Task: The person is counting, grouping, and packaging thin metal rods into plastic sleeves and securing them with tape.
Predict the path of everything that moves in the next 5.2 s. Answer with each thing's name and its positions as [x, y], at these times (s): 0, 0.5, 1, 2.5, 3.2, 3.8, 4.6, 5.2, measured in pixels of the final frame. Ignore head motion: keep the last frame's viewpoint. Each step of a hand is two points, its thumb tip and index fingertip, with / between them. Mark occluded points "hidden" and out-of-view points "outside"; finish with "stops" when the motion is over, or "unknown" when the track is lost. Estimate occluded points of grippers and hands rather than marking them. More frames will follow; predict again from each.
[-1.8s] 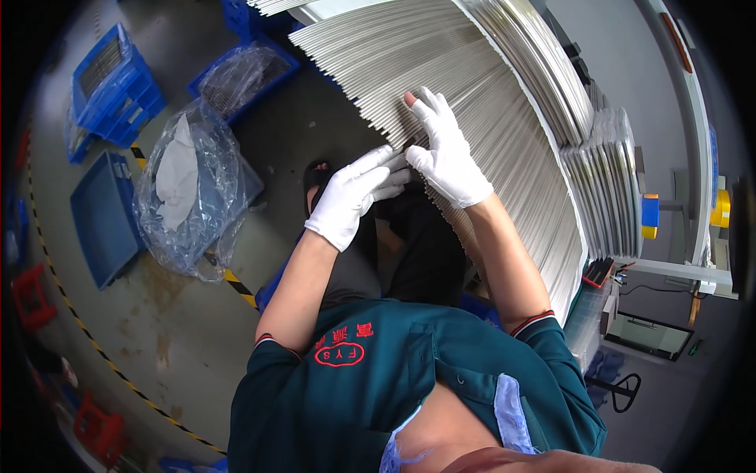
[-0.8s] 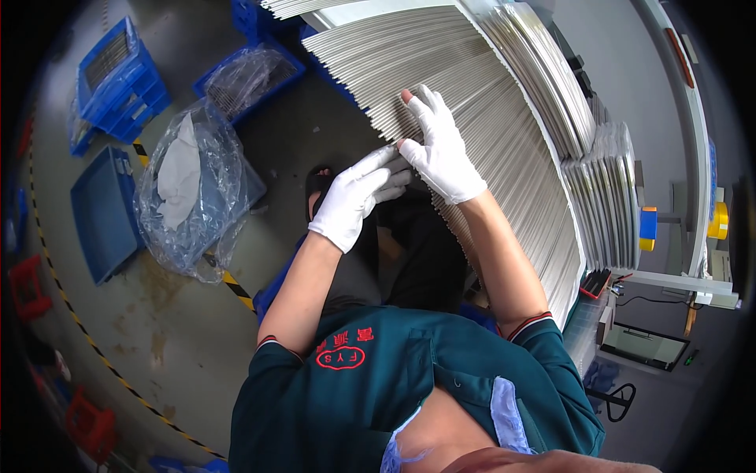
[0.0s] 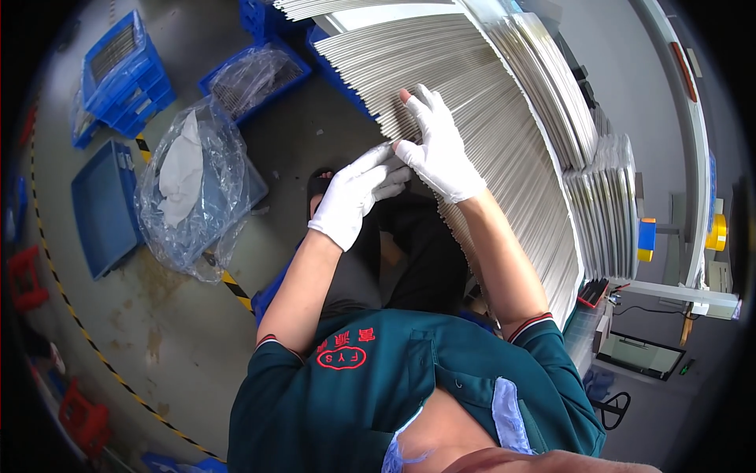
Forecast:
left hand: [382, 167]/[393, 148] [380, 162]/[392, 143] [375, 155]/[387, 136] [371, 136]/[380, 117] [367, 131]/[379, 111] [368, 123]/[374, 102] [358, 112]/[366, 94] [355, 109]/[363, 93]
right hand: [403, 145]/[406, 91] [398, 140]/[401, 86] [396, 138]/[398, 85] [383, 115]/[391, 64] [380, 109]/[389, 59] [376, 101]/[383, 52] [370, 92]/[380, 44] [388, 82]/[376, 72]

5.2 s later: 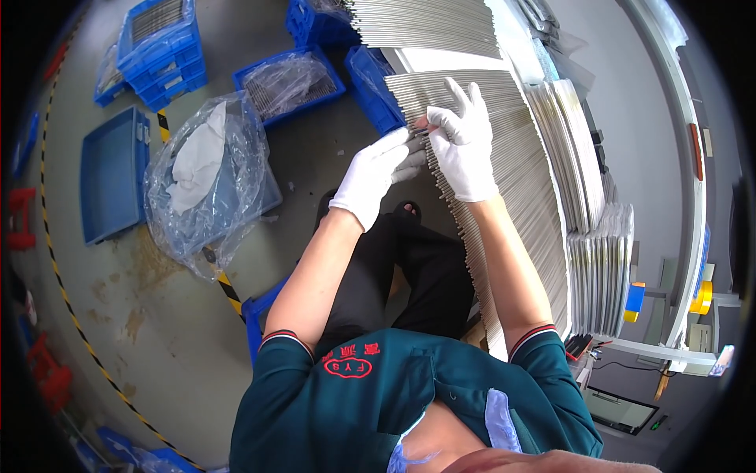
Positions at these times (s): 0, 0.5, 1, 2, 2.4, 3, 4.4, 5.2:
large batch of thin metal rods: [514, 184] [514, 184] [514, 184] [514, 184] [514, 184] [514, 184] [514, 184] [497, 192]
left hand: [403, 148]/[410, 132] [402, 148]/[412, 136] [396, 140]/[405, 128] [387, 126]/[398, 116] [386, 120]/[394, 111] [385, 113]/[393, 105] [380, 102]/[388, 93] [411, 95]/[404, 79]
right hand: [436, 128]/[427, 116] [441, 127]/[429, 121] [440, 125]/[429, 117] [434, 113]/[424, 104] [430, 108]/[421, 98] [426, 101]/[416, 94] [416, 88]/[409, 79] [442, 76]/[447, 66]

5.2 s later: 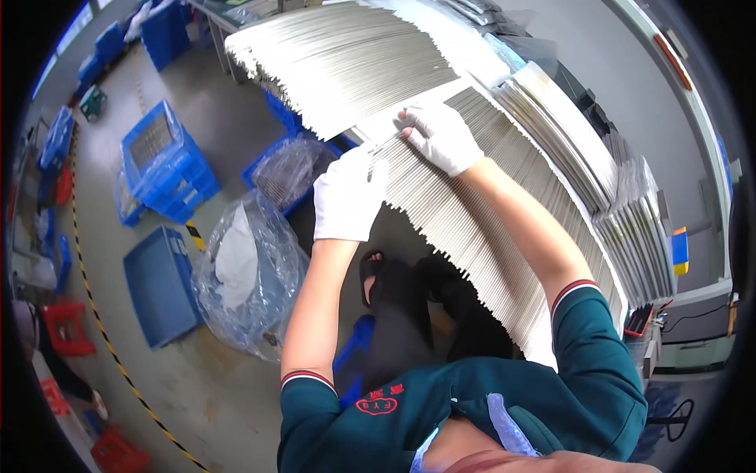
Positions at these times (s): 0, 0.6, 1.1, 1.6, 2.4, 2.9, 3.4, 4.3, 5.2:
large batch of thin metal rods: [496, 219] [507, 258] [549, 302] [544, 288] stops
small bunch of thin metal rods: hidden hidden hidden hidden [384, 92] [395, 105] [482, 179] [458, 200] [484, 218]
left hand: [382, 165]/[372, 151] [439, 227]/[414, 180] [499, 312]/[493, 271] [454, 268]/[466, 250] [317, 97]/[313, 94] [333, 127]/[331, 124] [417, 207]/[414, 195] [351, 225]/[352, 207] [426, 262]/[407, 216]
right hand: [406, 130]/[408, 117] [458, 144]/[462, 151] [520, 224]/[520, 227] [443, 194]/[444, 167] [476, 219]/[480, 190] [474, 216]/[476, 186] [476, 217]/[484, 180] [459, 195]/[458, 161] unknown

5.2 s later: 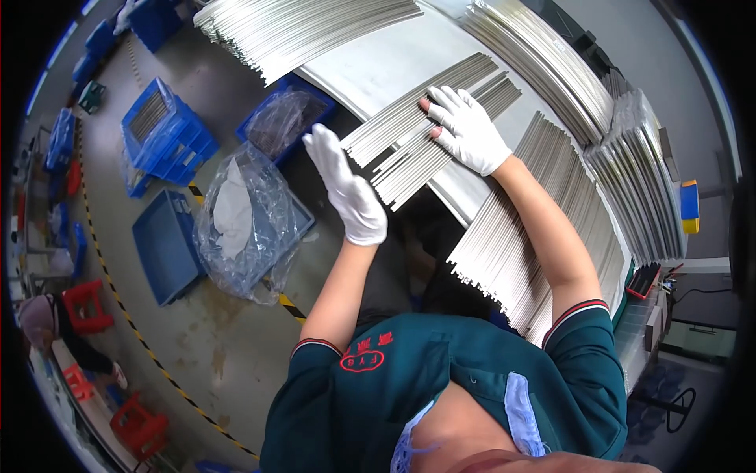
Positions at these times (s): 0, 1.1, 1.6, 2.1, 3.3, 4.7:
left hand: [365, 177]/[339, 131] [389, 203]/[405, 197] [388, 204]/[403, 195] [385, 202]/[398, 192] [380, 196]/[388, 183] [361, 173]/[375, 166]

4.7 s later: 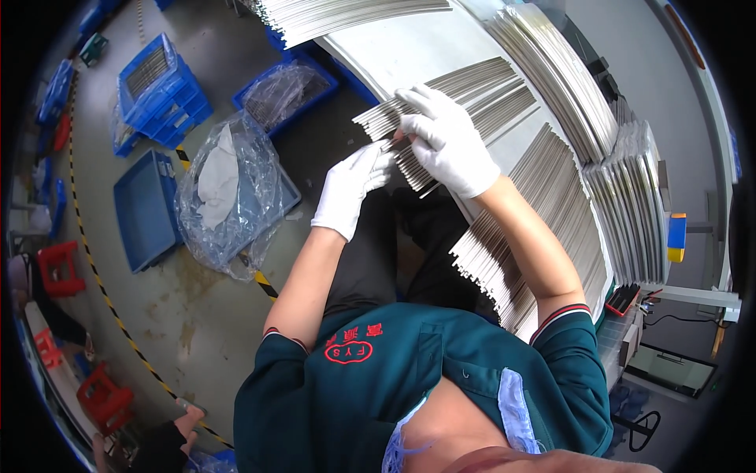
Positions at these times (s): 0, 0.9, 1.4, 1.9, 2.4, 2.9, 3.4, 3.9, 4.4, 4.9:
large batch of thin metal rods: [537, 234] [537, 234] [537, 234] [537, 234] [537, 234] [526, 238] [533, 255] [532, 248] stops
small bunch of thin metal rods: [446, 112] [427, 96] [436, 84] [360, 31] hidden hidden hidden hidden hidden hidden
left hand: [373, 150]/[385, 146] [457, 209]/[454, 201] [464, 100]/[459, 94] [360, 46]/[378, 24] [417, 52]/[421, 42] [481, 139]/[484, 118] [486, 136]/[490, 116] [486, 155]/[499, 130] [502, 142]/[506, 123] [492, 119]/[495, 110]
right hand: [423, 135]/[412, 127] [516, 126]/[516, 119] [509, 142]/[510, 136] [503, 144]/[507, 145] [481, 133]/[487, 136] [517, 178]/[527, 161] [551, 324]/[568, 301] [544, 339]/[560, 317] [539, 344]/[558, 318] [543, 358]/[562, 339]

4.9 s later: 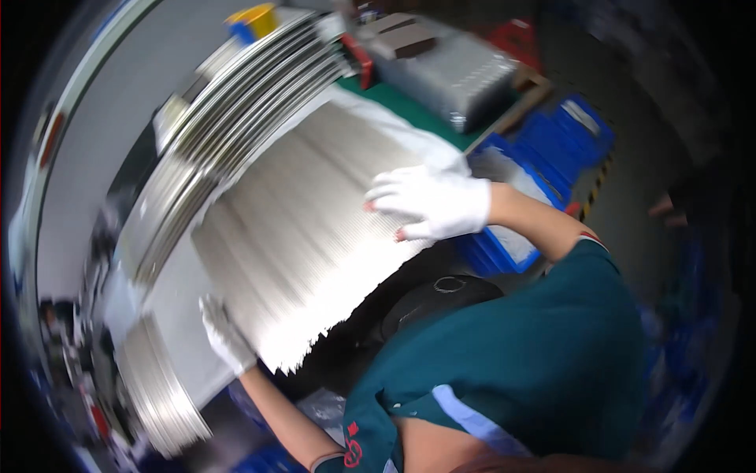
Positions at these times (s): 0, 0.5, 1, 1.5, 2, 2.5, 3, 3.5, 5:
clear plastic sleeve: hidden [116, 321] [116, 321] [116, 321] [116, 321] [116, 318] [157, 321] [184, 363] [182, 368]
left hand: [202, 322]/[199, 304] [318, 371]/[270, 345] [323, 357]/[275, 328] [175, 368]/[174, 371] [145, 300]/[141, 303] [117, 309]/[119, 309] [200, 369]/[200, 367] [246, 367]/[228, 373] [256, 353]/[270, 349]
right hand: [397, 238]/[375, 206] [375, 228]/[349, 189] [233, 343]/[211, 335] [225, 339]/[206, 327] [227, 343]/[208, 330] [227, 342]/[208, 329] [223, 349]/[200, 329] [223, 355]/[236, 337] [281, 314]/[251, 297]

